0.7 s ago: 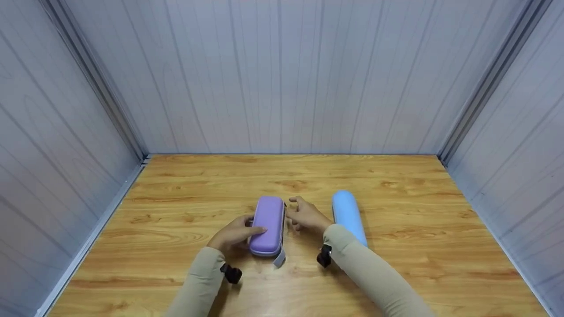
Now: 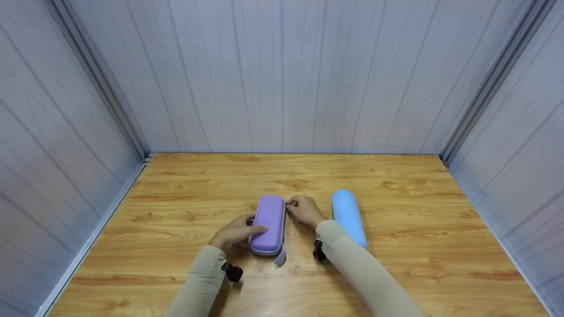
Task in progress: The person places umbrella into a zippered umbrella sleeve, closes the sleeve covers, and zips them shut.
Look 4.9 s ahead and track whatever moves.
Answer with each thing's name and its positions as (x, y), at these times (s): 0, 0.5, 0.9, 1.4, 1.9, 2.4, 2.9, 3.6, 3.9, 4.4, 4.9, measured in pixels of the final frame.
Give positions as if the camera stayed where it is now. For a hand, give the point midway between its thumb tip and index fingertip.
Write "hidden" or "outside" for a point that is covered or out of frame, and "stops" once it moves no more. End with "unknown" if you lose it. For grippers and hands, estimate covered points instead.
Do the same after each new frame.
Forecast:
right hand: (284, 204) (283, 202) (282, 204) (284, 202) (284, 198) (281, 195) (281, 194) (277, 193) stops

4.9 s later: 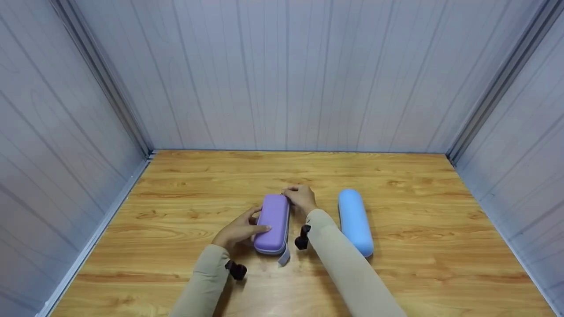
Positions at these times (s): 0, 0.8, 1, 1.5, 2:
right hand: (280, 189) (281, 194) (282, 197) (280, 202) (279, 205)

